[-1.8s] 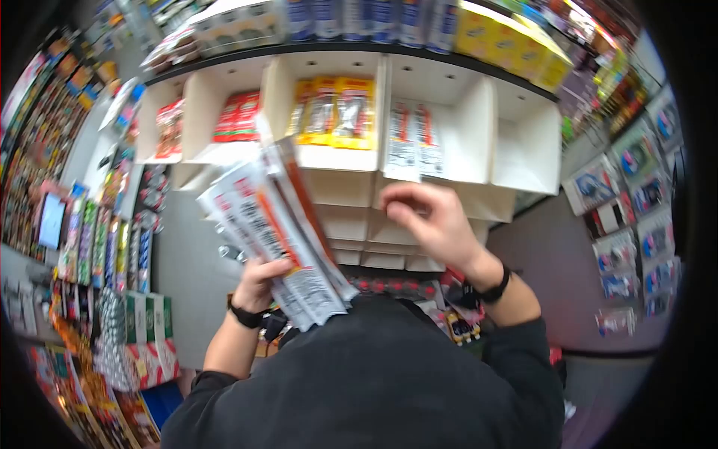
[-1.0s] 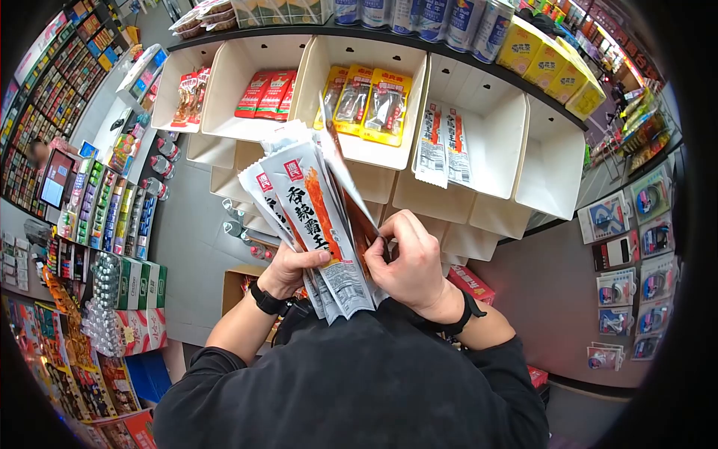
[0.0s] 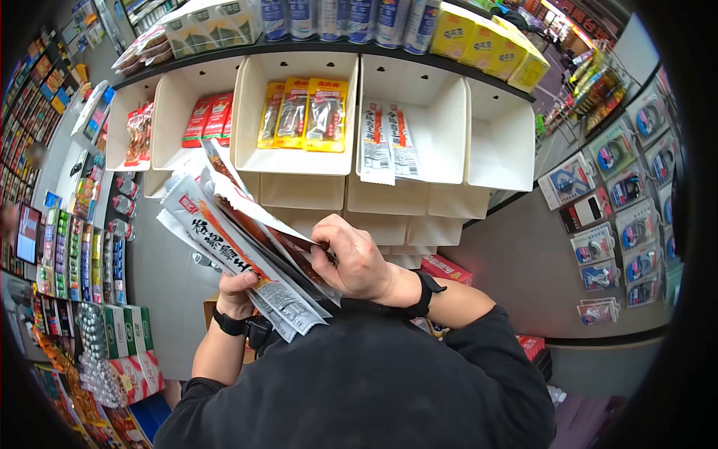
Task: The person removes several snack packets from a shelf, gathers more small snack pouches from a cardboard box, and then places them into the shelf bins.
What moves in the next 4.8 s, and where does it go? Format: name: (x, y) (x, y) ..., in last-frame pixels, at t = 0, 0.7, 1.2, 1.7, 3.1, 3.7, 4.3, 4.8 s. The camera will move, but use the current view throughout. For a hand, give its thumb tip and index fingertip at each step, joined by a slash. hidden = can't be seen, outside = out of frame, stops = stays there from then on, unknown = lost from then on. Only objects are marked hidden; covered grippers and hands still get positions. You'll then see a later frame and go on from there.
bunch of long white snack packets: (239, 247) (240, 244) (249, 246) (232, 256) (232, 247) (260, 249) (240, 248) (224, 258)
long white sausage snack packet: (275, 224) (478, 199) (484, 168) (437, 146) (424, 139) stops
long white sausage snack packet: hidden hidden hidden hidden hidden (300, 212) (439, 141) (389, 141)
left hand: (255, 278)/(271, 228) (250, 270)/(259, 215) (260, 278)/(263, 218) (246, 288)/(250, 231) (254, 283)/(266, 231) (280, 285)/(290, 244) (259, 285)/(268, 232) (239, 295)/(248, 242)
right hand: (320, 248)/(317, 237) (494, 195)/(466, 177) (475, 192)/(473, 198) (445, 142)/(435, 138) (372, 190)/(367, 182) (339, 258)/(330, 245) (441, 167)/(431, 163) (394, 141)/(397, 148)

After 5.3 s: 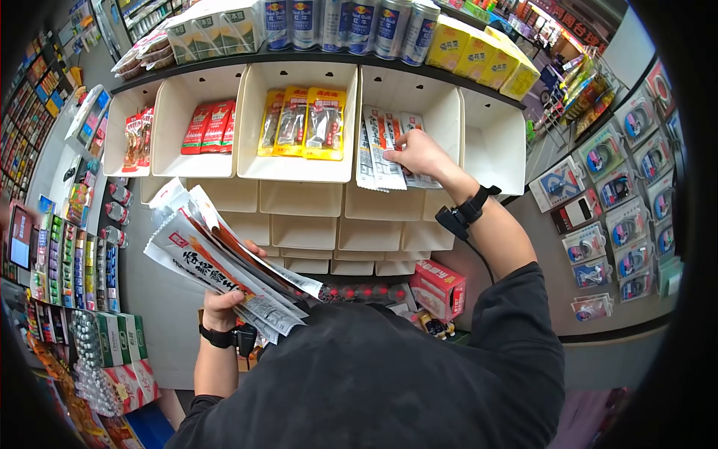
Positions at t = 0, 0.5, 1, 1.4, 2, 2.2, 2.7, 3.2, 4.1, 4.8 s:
bunch of long white snack packets: (228, 258) (249, 245) (266, 241) (249, 253) (234, 261) (231, 257) (224, 258) (230, 256) stops
long white sausage snack packet: hidden hidden (345, 212) (478, 141) (434, 133) (425, 139) (403, 142) (406, 146) (411, 145) (413, 148)
left hand: (243, 297)/(249, 245) (272, 282)/(282, 228) (290, 278)/(308, 230) (268, 288)/(284, 248) (251, 292)/(265, 254) (246, 289)/(260, 251) (238, 290)/(252, 252) (246, 287)/(259, 248) (250, 286)/(262, 247) (251, 284)/(264, 247)
right hand: (386, 159)/(397, 162) (326, 261)/(327, 229) (366, 250)/(357, 246) (477, 184)/(480, 162) (460, 176)/(455, 155) (444, 170)/(443, 167) (409, 151)/(416, 152) (409, 165)/(416, 154) (408, 160)/(424, 157) (403, 162)/(405, 155)

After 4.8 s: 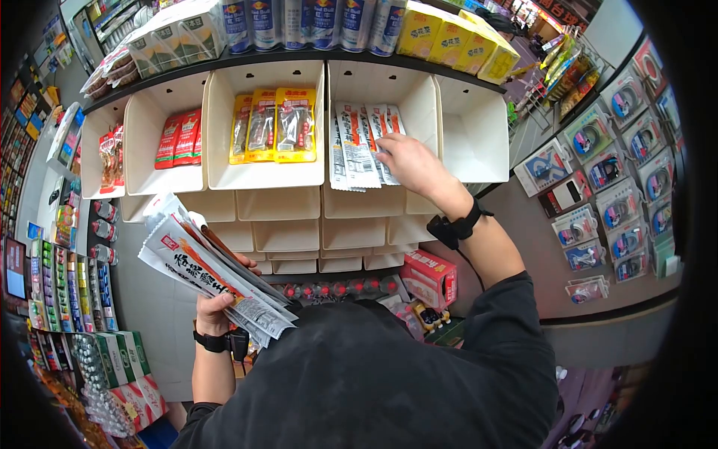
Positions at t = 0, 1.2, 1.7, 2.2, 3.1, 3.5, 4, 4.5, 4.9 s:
bunch of long white snack packets: (213, 269) (261, 249) (262, 254) (251, 255) (223, 266) (225, 266) (230, 266) (237, 261) (265, 249)
long white sausage snack packet: hidden hidden (301, 239) (339, 213) (397, 134) (394, 137) (397, 140) (410, 143) (410, 143)
left hand: (232, 300)/(242, 260) (281, 276)/(295, 236) (277, 274)/(283, 240) (260, 275)/(267, 246) (229, 284)/(234, 258) (231, 284)/(235, 256) (235, 285)/(237, 255) (244, 282)/(247, 251) (277, 276)/(280, 241)
right hand: (378, 158)/(381, 150) (315, 271)/(307, 250) (325, 261)/(330, 258) (350, 236)/(340, 228) (406, 140)/(405, 141) (391, 149)/(401, 144) (393, 144)/(389, 130) (343, 226)/(338, 201) (320, 266)/(319, 259)

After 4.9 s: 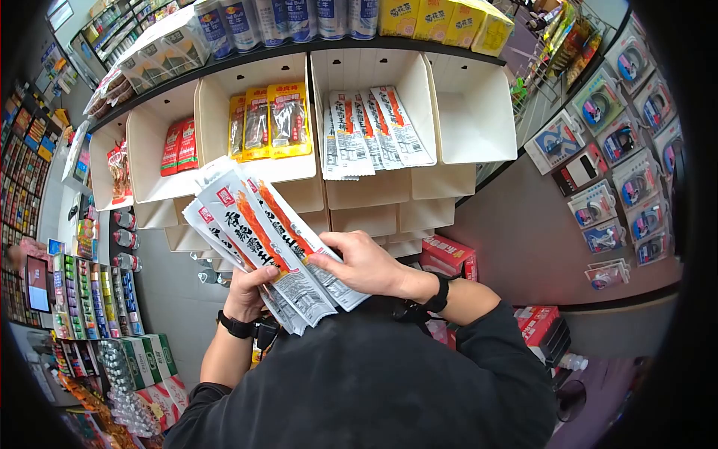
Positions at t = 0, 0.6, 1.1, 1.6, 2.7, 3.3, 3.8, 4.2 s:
bunch of long white snack packets: (260, 245) (240, 255) (223, 268) (241, 251) (240, 268) (247, 252) (226, 262) (224, 268)
long white sausage snack packet: (303, 239) (384, 140) (370, 130) (355, 139) stops
long white sausage snack packet: hidden hidden (231, 264) (249, 246) (264, 244) (288, 213) (351, 128) (340, 132)
long white sausage snack packet: hidden hidden hidden hidden hidden (254, 248) (232, 255) (229, 262)
left hand: (272, 271)/(276, 236) (255, 278)/(261, 249) (239, 288)/(242, 258) (259, 268)/(271, 236) (259, 265)/(269, 239) (243, 265)/(256, 238) (223, 276)/(232, 249) (223, 283)/(231, 256)
right hand: (311, 259)/(313, 251) (381, 136)/(386, 125) (371, 128)/(379, 121) (291, 274)/(290, 256) (299, 253)/(298, 241) (307, 244)/(305, 236) (349, 123)/(354, 127) (342, 126)/(354, 127)

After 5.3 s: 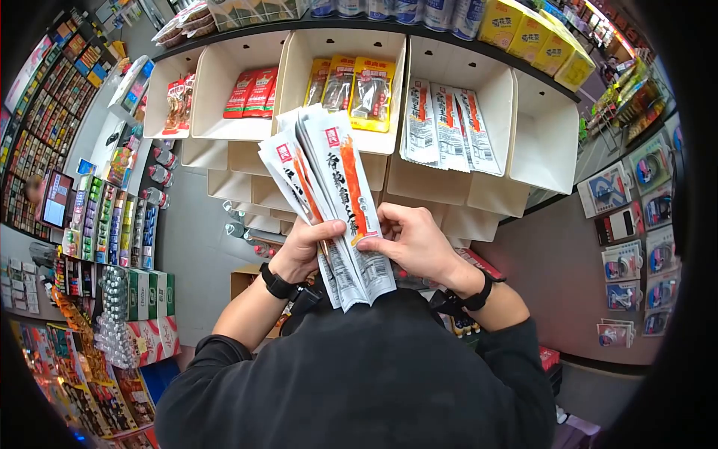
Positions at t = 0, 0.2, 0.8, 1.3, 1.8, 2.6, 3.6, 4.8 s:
bunch of long white snack packets: (314, 208) (318, 212) (285, 215) (271, 220) (273, 217) (285, 216) (317, 208) (284, 209)
long white sausage snack packet: (352, 204) (361, 211) (458, 145) (469, 131) (468, 128) (468, 131) (473, 124) (473, 124)
long white sausage snack packet: hidden hidden hidden hidden hidden hidden (343, 201) (437, 170)
left hand: (342, 225)/(353, 198) (348, 228)/(361, 202) (296, 232)/(311, 204) (280, 241)/(296, 212) (284, 235)/(297, 207) (295, 236)/(311, 210) (335, 231)/(354, 208) (299, 222)/(312, 204)
right hand: (360, 245)/(370, 229) (372, 248)/(378, 238) (467, 149)/(469, 150) (470, 134)/(478, 126) (479, 127)/(480, 125) (480, 131)/(468, 124) (349, 242)/(358, 231) (457, 177)/(453, 177)

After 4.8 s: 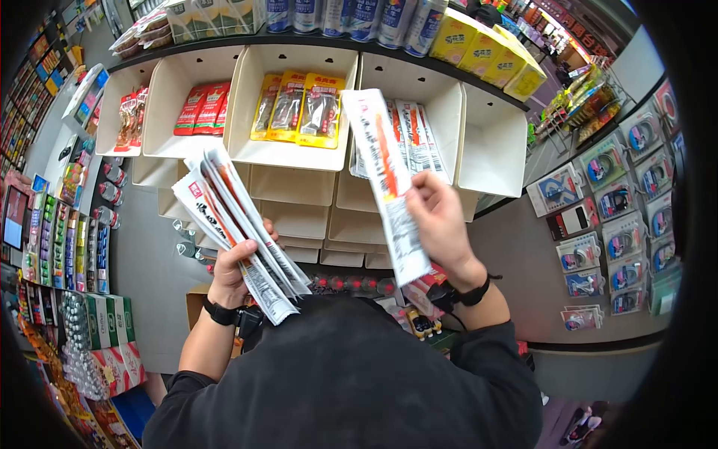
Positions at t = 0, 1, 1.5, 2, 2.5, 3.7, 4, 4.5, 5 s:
bunch of long white snack packets: (238, 230) (229, 238) (231, 238) (266, 220) (426, 237) (497, 245) (497, 249) (488, 249) (483, 245)
long white sausage snack packet: (387, 185) (385, 138) (386, 138) (386, 137) (386, 137) (386, 137) hidden hidden hidden
long white sausage snack packet: hidden hidden hidden hidden (416, 242) (487, 231) (439, 169) (400, 140) (403, 139)
left hand: (253, 242)/(265, 223) (244, 253)/(255, 231) (247, 255)/(255, 228) (291, 248)/(303, 223) (437, 271)/(435, 257) (478, 232)/(478, 216) (443, 156)/(433, 144) (403, 126)/(393, 110) (406, 181)/(411, 124)
right hand: (407, 191)/(403, 191) (395, 130)/(398, 136) (396, 133)/(403, 137) (339, 246)/(348, 176) (426, 287)/(401, 243) (471, 270)/(468, 242) (488, 263)/(482, 240) (474, 273)/(474, 243) (466, 269)/(465, 240)

